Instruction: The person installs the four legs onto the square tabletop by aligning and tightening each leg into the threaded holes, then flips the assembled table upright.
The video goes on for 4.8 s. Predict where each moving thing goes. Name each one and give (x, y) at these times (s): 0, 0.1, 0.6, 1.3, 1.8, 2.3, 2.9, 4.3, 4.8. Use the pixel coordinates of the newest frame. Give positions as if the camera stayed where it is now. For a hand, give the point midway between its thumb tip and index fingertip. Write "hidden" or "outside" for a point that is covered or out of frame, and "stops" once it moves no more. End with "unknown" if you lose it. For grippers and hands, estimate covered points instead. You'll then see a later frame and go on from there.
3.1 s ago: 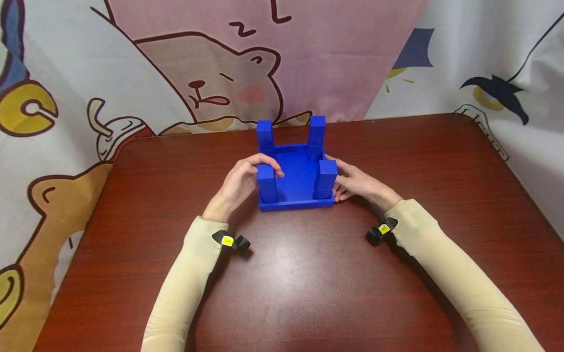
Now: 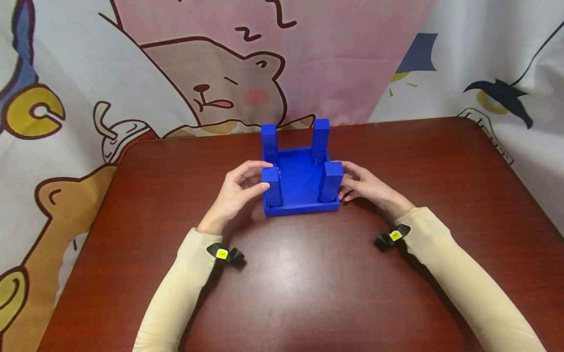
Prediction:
blue plastic miniature table: (300, 175) (300, 174) (300, 169) (296, 167) (295, 165) (294, 162) (292, 152) (297, 161) (296, 153)
left hand: (275, 175) (274, 171) (269, 148) (253, 130) (260, 179) (262, 175) (262, 166) (260, 159) (263, 149)
right hand: (341, 174) (343, 173) (344, 176) (340, 172) (339, 168) (337, 163) (336, 156) (345, 146) (341, 147)

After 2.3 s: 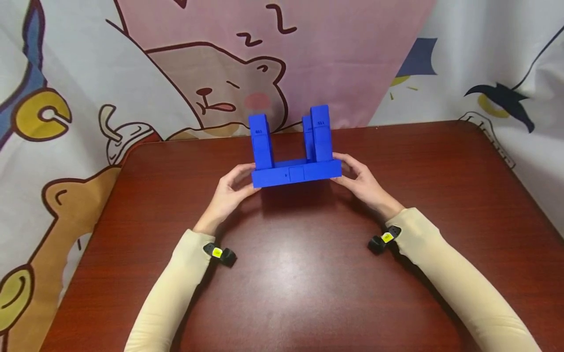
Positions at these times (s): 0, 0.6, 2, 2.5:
left hand: (263, 177) (263, 169) (261, 161) (263, 152)
right hand: (337, 166) (336, 159) (345, 149) (341, 149)

